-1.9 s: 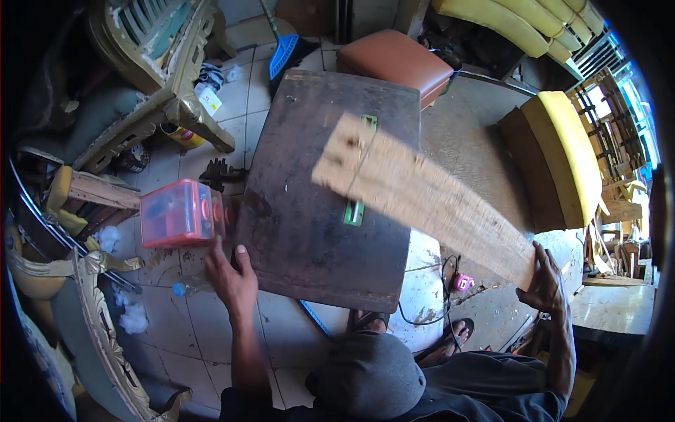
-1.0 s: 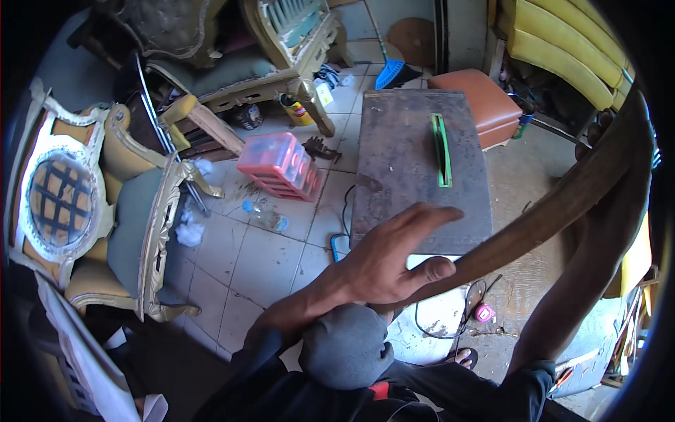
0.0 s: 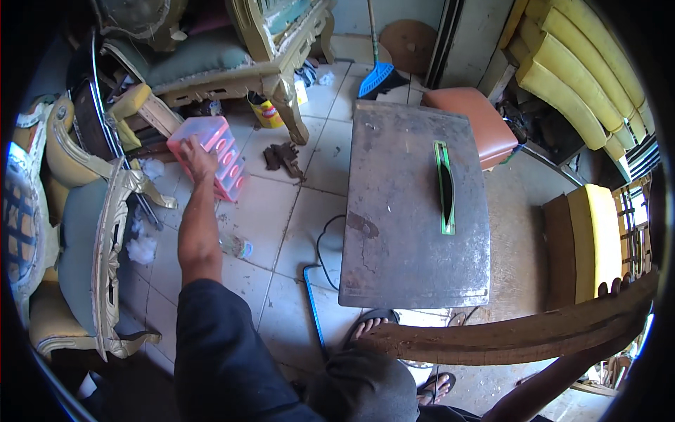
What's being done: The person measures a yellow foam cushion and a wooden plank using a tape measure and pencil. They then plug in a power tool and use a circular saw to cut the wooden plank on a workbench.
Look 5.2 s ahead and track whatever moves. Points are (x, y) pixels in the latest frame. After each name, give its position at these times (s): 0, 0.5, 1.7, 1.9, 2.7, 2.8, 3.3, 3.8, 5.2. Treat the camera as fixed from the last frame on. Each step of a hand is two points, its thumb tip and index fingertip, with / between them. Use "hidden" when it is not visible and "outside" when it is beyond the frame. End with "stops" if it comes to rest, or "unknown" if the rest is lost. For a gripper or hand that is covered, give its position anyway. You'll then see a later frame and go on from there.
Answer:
long wooden plank: (517, 338) (523, 351) (521, 357) (518, 355) (534, 366) (523, 373) (558, 274) (517, 165) (351, 269)
pink plastic drawer organizer: (209, 156) (188, 166) stops
clear plastic bottle with blue cap: (235, 246) (235, 246) (235, 246) (235, 246) (257, 133) (257, 132) (264, 132) stops
left hand: (215, 150)/(196, 135) (185, 167)/(168, 162) (233, 179)/(231, 159) (203, 240)/(185, 217) (267, 132)/(252, 138) (254, 134)/(238, 139) (420, 247)/(415, 208) (359, 283)/(347, 252) (259, 231)/(243, 239)
right hand: (635, 307)/(636, 288) (621, 314)/(633, 304) (628, 307)/(618, 289) (621, 293)/(619, 286) (621, 330)/(623, 315) (617, 322)/(618, 308) (633, 243)/(624, 228) (614, 268)/(590, 217) (463, 279)/(466, 266)

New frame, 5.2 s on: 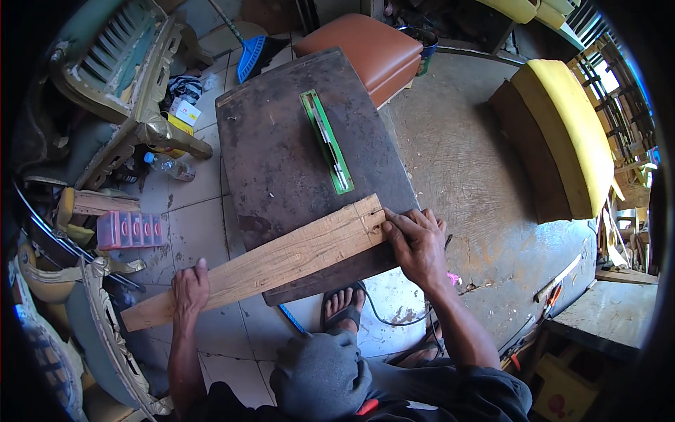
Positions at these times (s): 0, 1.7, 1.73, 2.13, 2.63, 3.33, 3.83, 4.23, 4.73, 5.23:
long wooden plank: (274, 262) (256, 232) (256, 232) (255, 229) (253, 226) (246, 224) (246, 223) (245, 221) (244, 217) (243, 213)
left hand: (196, 260)/(194, 270) (192, 223)/(187, 242) (192, 224)/(186, 242) (195, 219)/(188, 236) (192, 217)/(187, 237) (190, 213)/(187, 233) (191, 212)/(187, 231) (190, 209)/(186, 228) (190, 206)/(185, 223) (190, 203)/(183, 220)
right hand: (389, 229)/(388, 211) (377, 195)/(379, 187) (377, 195)/(378, 187) (376, 193)/(378, 184) (374, 189)/(375, 181) (372, 184)/(374, 178) (373, 181)/(374, 174) (371, 179)/(372, 174) (370, 174)/(370, 168) (369, 170)/(370, 165)

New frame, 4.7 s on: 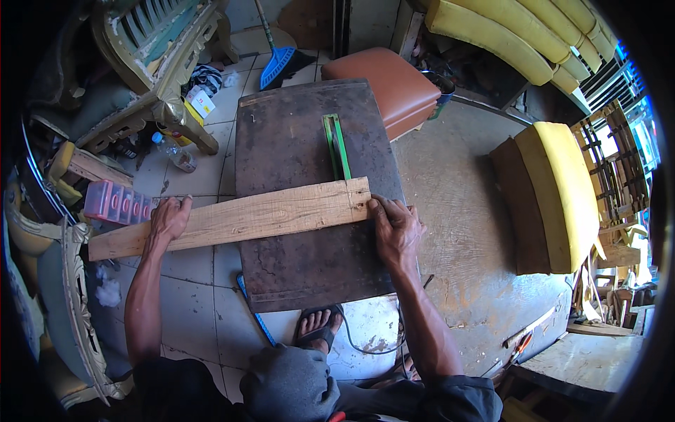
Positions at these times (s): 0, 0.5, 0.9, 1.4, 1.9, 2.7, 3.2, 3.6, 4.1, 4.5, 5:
long wooden plank: (243, 219) (242, 216) (241, 213) (242, 211) (241, 209) (241, 205) (241, 204) (240, 202) (235, 199) stops
left hand: (189, 196)/(178, 212) (189, 193)/(177, 207) (188, 191)/(177, 205) (189, 189)/(177, 204) (188, 188)/(178, 204) (189, 185)/(179, 202) (189, 183)/(179, 202) (190, 182)/(179, 200) (189, 179)/(180, 196) stops
right hand: (374, 204)/(373, 199) (373, 201)/(374, 195) (372, 197)/(373, 193) (372, 194)/(373, 189) (371, 191)/(371, 186) (371, 187)/(371, 182) (372, 185)/(371, 180) (371, 183)/(371, 179) (370, 179)/(371, 175) stops

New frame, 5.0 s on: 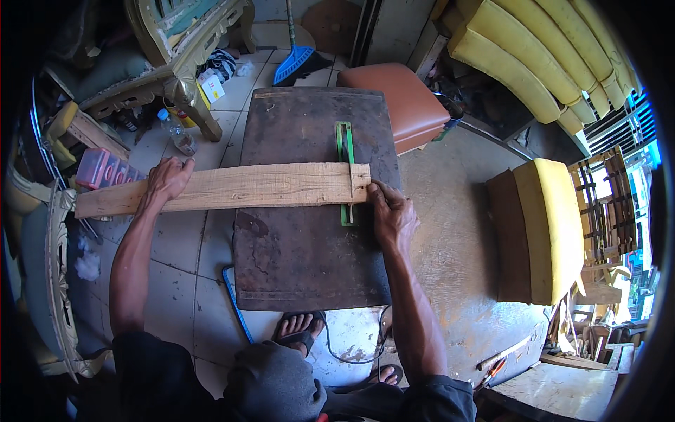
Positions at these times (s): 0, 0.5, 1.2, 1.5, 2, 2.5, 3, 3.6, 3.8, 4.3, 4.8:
long wooden plank: (232, 187) (231, 186) (237, 182) (234, 182) (224, 179) (302, 232) (429, 349) (442, 344) stops
small wooden offcut: hidden hidden (358, 179) (352, 178) (385, 168) (485, 249) stops
pink and teal tape measure: hidden hidden hidden hidden (394, 328) (394, 328) (394, 343) (394, 362) (376, 353) stops
short pencil: hidden hidden hidden hidden hidden hidden hidden hidden hidden outside (414, 415)
left hand: (190, 158)/(177, 172) (190, 157)/(178, 169) (191, 181)/(188, 184) (185, 177)/(181, 190) (181, 177)/(178, 192) (221, 251)/(220, 238) (411, 325)/(381, 330) (428, 364)/(419, 366) (414, 358)/(404, 362) (413, 356)/(404, 361) (407, 361)/(403, 363)
right hand: (374, 187)/(374, 182) (373, 184)/(374, 179) (377, 181)/(388, 174) (373, 177)/(390, 165) (399, 176)/(399, 177) (469, 324)/(474, 318) (387, 342)/(399, 333) (417, 382)/(426, 374) (416, 410)/(423, 407) outside (410, 413)/(413, 410)

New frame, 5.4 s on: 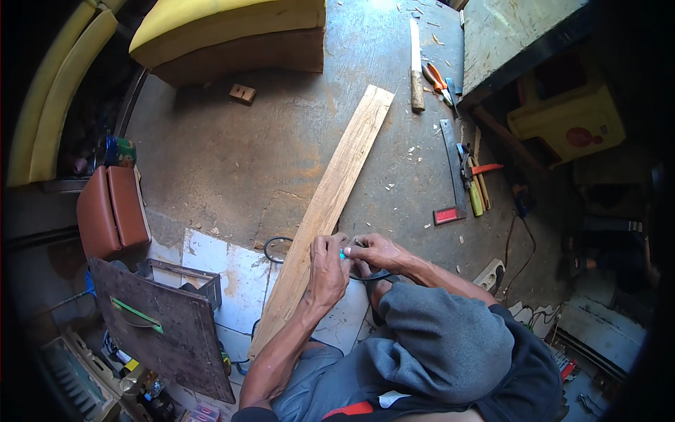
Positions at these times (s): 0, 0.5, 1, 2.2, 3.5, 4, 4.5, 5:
pink and teal tape measure: (343, 254) (340, 260) hidden (330, 242) (317, 268) (296, 261) stops
short pencil: hidden hidden (367, 230) hidden hidden hidden (339, 135) (298, 226)
left hand: (351, 259)/(344, 236) (338, 262)/(338, 244) (326, 312)/(336, 296) (322, 230)/(320, 223) (317, 271)/(302, 242) (294, 255)/(287, 262) stops
right hand: (346, 250)/(353, 256) (351, 244)/(358, 245) (354, 239)/(362, 238) (337, 248)/(334, 240) (316, 246)/(321, 249) (377, 87)/(386, 90) (339, 138)/(340, 136) (302, 231)/(299, 228)

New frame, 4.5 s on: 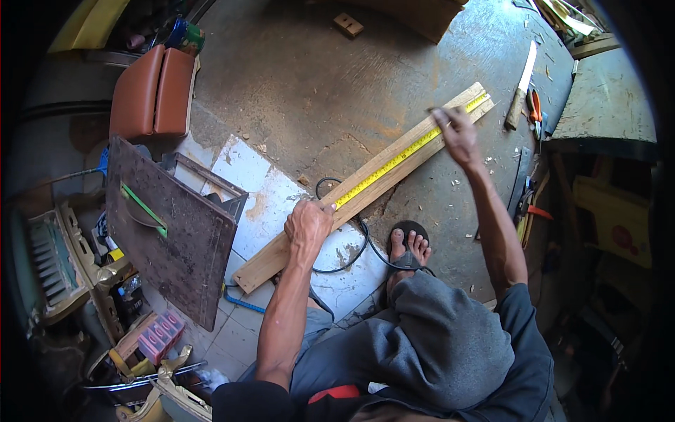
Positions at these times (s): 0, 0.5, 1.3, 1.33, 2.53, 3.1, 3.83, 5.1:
pink and teal tape measure: (325, 211) (326, 207) (328, 209) (327, 209) (366, 196) (390, 235) (464, 228) (581, 112)
short pencil: (433, 111) (354, 178) (353, 182) (353, 182) hidden hidden hidden hidden
chair with yellow foam cushion: (411, 11) (411, 11) (411, 11) (411, 11) (411, 11) (411, 11) outside outside
left hand: (332, 207)/(322, 208) (335, 206)/(319, 209) (338, 206)/(321, 209) (338, 205)/(320, 208) (379, 172)/(373, 188) (396, 210)/(401, 218) outside (437, 171)/(409, 171)
right hand: (434, 114)/(432, 111) (356, 184)/(353, 180) (355, 188)/(352, 184) (354, 187)/(351, 183) (412, 119)/(395, 117) (401, 209)/(398, 200) (479, 207)/(467, 209) (586, 88)/(581, 89)

